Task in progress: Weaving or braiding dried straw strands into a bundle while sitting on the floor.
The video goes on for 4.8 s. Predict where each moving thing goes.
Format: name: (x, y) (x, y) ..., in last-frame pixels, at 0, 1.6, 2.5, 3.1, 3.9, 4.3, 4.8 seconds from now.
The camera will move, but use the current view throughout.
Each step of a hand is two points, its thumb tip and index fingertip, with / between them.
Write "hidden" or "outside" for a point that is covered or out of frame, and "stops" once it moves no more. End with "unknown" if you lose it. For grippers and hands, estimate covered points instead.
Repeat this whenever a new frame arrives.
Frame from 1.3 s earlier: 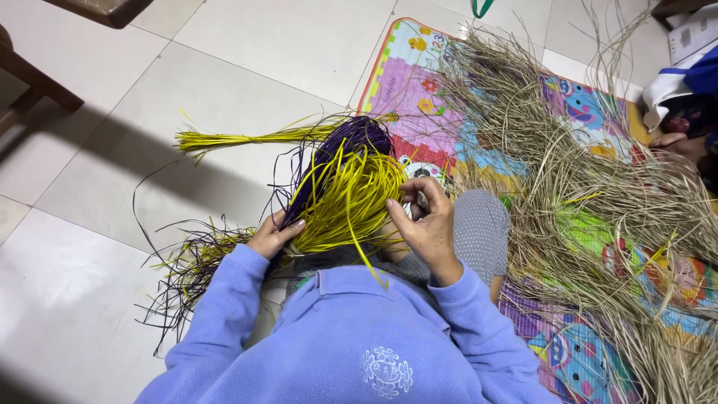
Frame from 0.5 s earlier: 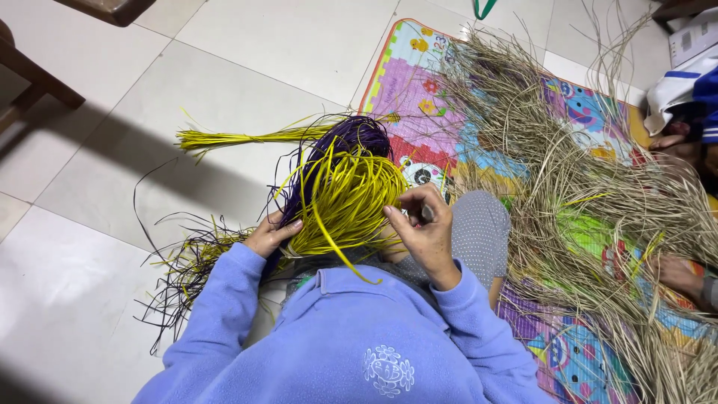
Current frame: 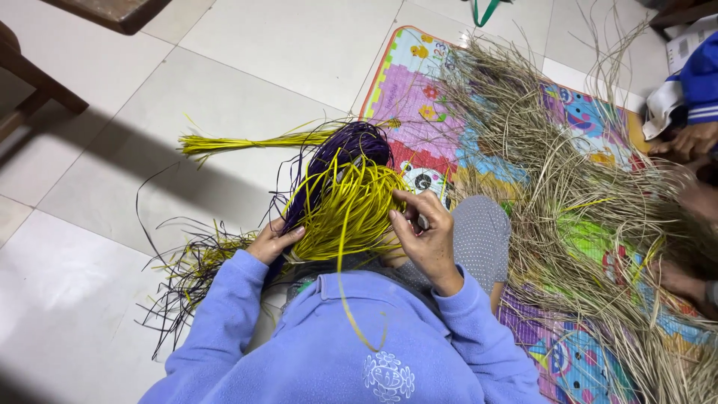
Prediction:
purple and yellow straw bundle: (294, 229) (243, 209) (280, 230) stops
flat scraping blade: (422, 220) hidden (473, 230) (426, 182) (620, 193) (489, 196) (446, 156)
single yellow straw strand: (341, 275) hidden (432, 211) (414, 213) (387, 207) (430, 202) (421, 198)
left hand: (299, 235)/(303, 218) (247, 209)/(231, 190) (426, 216)/(427, 212) (410, 219)/(406, 226) (311, 209)/(307, 216) (397, 212)/(396, 209) (411, 209)/(407, 213)

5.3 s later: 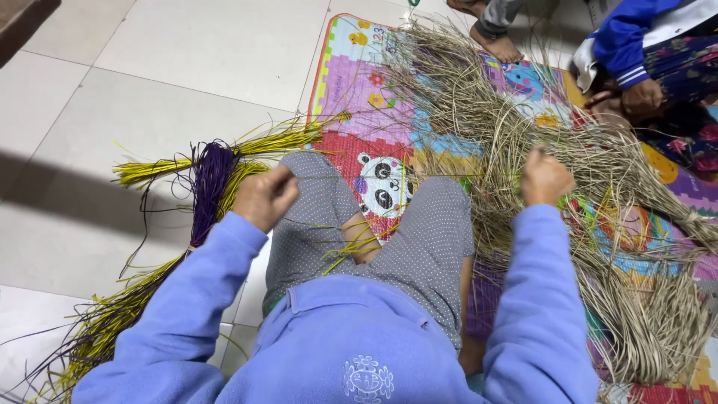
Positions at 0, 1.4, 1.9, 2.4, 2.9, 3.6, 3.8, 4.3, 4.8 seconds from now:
flat scraping blade: (537, 151) (380, 176) (374, 165) (418, 150) (507, 159) (543, 165) (438, 170) (375, 155) (507, 120)
single yellow straw strand: (404, 176) (373, 194) (369, 196) (385, 187) (391, 178) (393, 194) (379, 156) (361, 174) (392, 169)
left hand: (293, 181)/(291, 184) (377, 203)/(379, 202) (367, 205)/(367, 207) (357, 200)/(356, 204) (287, 181)/(292, 185) (257, 143)/(262, 140) (338, 163)/(341, 159) (358, 185)/(362, 188) (313, 189)/(313, 193)
right hand: (538, 146)/(531, 172) (369, 175)/(386, 193) (366, 167)/(382, 189) (412, 151)/(420, 170) (511, 155)/(508, 176) (553, 143)/(531, 172) (435, 143)/(413, 162) (359, 147)/(375, 166) (509, 112)/(501, 146)

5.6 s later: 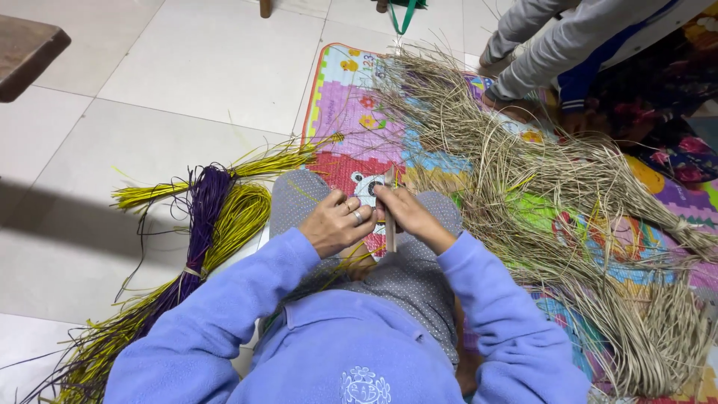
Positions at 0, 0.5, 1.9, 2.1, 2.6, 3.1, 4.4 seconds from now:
flat scraping blade: (389, 219) (396, 198) (471, 209) (415, 235) (391, 213) (417, 174) (397, 244)
single yellow straw strand: (372, 206) (365, 192) (297, 196) (384, 204) (380, 235) (384, 220) (381, 247)
left hand: (376, 217)/(369, 217) (378, 211)/(379, 207) (100, 103)/(125, 95) (371, 206)/(372, 202) (379, 242)/(379, 241) (356, 244)/(354, 249) (369, 239)/(370, 247)
right hand: (380, 185)/(378, 217) (389, 182)/(381, 214) (464, 199)/(445, 222) (400, 223)/(387, 207) (379, 211)/(391, 233) (411, 172)/(422, 189) (383, 238)/(373, 237)

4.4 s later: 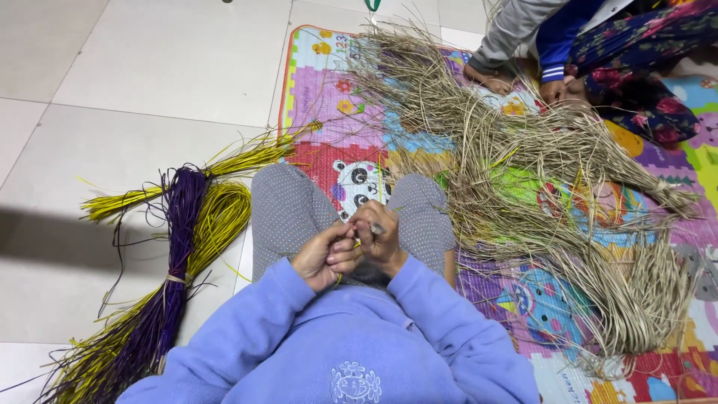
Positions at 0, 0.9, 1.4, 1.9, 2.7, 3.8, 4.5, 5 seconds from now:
flat scraping blade: (375, 229) (489, 132) (619, 125) (361, 192) (592, 115) (482, 168) (366, 198) (373, 200)
single yellow straw strand: (359, 233) (388, 212) (432, 231) (354, 230) (398, 207) (383, 194) (330, 196) (350, 190)
left hand: (347, 227)/(349, 235) (325, 253)/(313, 267) (296, 274)/(301, 280) (350, 230)/(346, 231) (268, 231)/(266, 229) (241, 207)/(238, 205) (323, 204)/(325, 199) (332, 221)/(327, 222)
right hand: (360, 225)/(350, 224) (491, 125)/(481, 143) (624, 111)/(599, 131) (346, 192)/(364, 222) (585, 109)/(571, 136) (477, 168)/(488, 183) (339, 202)/(335, 199) (344, 197)/(342, 198)

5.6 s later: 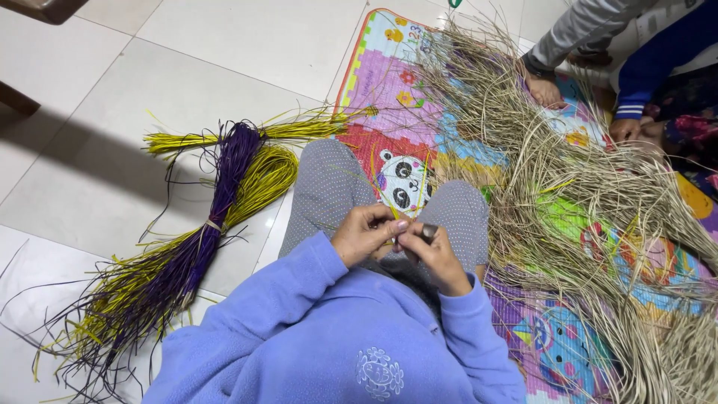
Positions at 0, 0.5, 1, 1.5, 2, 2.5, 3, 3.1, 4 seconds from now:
flat scraping blade: (427, 233) (566, 302) (588, 312) (605, 326) (527, 258) (412, 260) (416, 257) (416, 257) (423, 196)
single yellow straw strand: (396, 219) (429, 221) (442, 227) (453, 238) (425, 204) (407, 234) (412, 234) (412, 233) (387, 188)
left hand: (402, 226)/(398, 226) (344, 170)/(350, 171) (334, 160)/(338, 162) (335, 161)/(336, 165) (338, 146)/(335, 151) (400, 247)/(405, 243) (403, 258)/(402, 251) (404, 260)/(400, 254) (396, 167)/(403, 179)
right hand: (401, 236)/(403, 248) (554, 292)/(544, 302) (572, 294)/(567, 303) (597, 298)/(589, 333) (496, 235)/(491, 238) (408, 249)/(410, 247) (409, 257)/(410, 256) (410, 259)/(410, 260) (389, 204)/(409, 156)

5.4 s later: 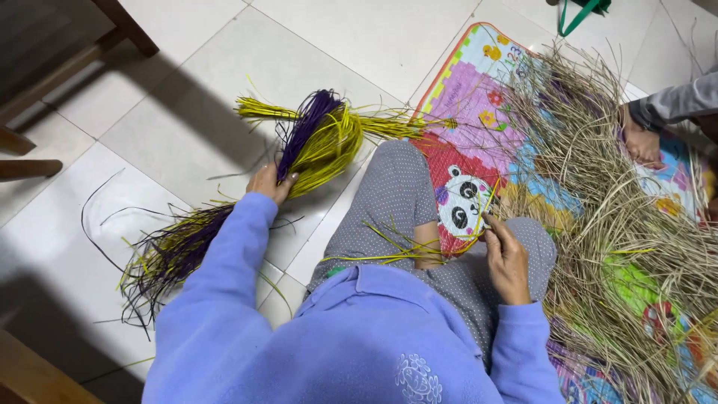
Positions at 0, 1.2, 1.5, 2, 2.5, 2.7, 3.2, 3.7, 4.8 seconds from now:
purple and yellow straw bundle: (269, 185) (318, 207) (325, 211) (334, 215) (344, 221) (351, 227) (338, 233) (344, 211) (357, 209)
flat scraping blade: (491, 215) (491, 229) (499, 220) (507, 208) (499, 173) (487, 182) (487, 191) (492, 196) (486, 189)
single yellow straw strand: (480, 222) (540, 260) (561, 251) (622, 179) (591, 250) (581, 273) (588, 271) hidden hidden
left hand: (294, 177)/(280, 173) (345, 202)/(341, 191) (356, 206)/(346, 190) (359, 209)/(351, 200) (369, 218)/(364, 203) (388, 241)/(379, 172) (422, 231)/(424, 192) (377, 164)/(370, 156) (375, 174)/(373, 170)
right hand: (492, 232)/(485, 215) (456, 235)/(450, 222) (464, 222)/(463, 209) (471, 203)/(487, 170) (468, 189)/(478, 174) (452, 195)/(457, 191) (451, 195)/(457, 192) (460, 198)/(470, 185) (451, 176)/(447, 153)

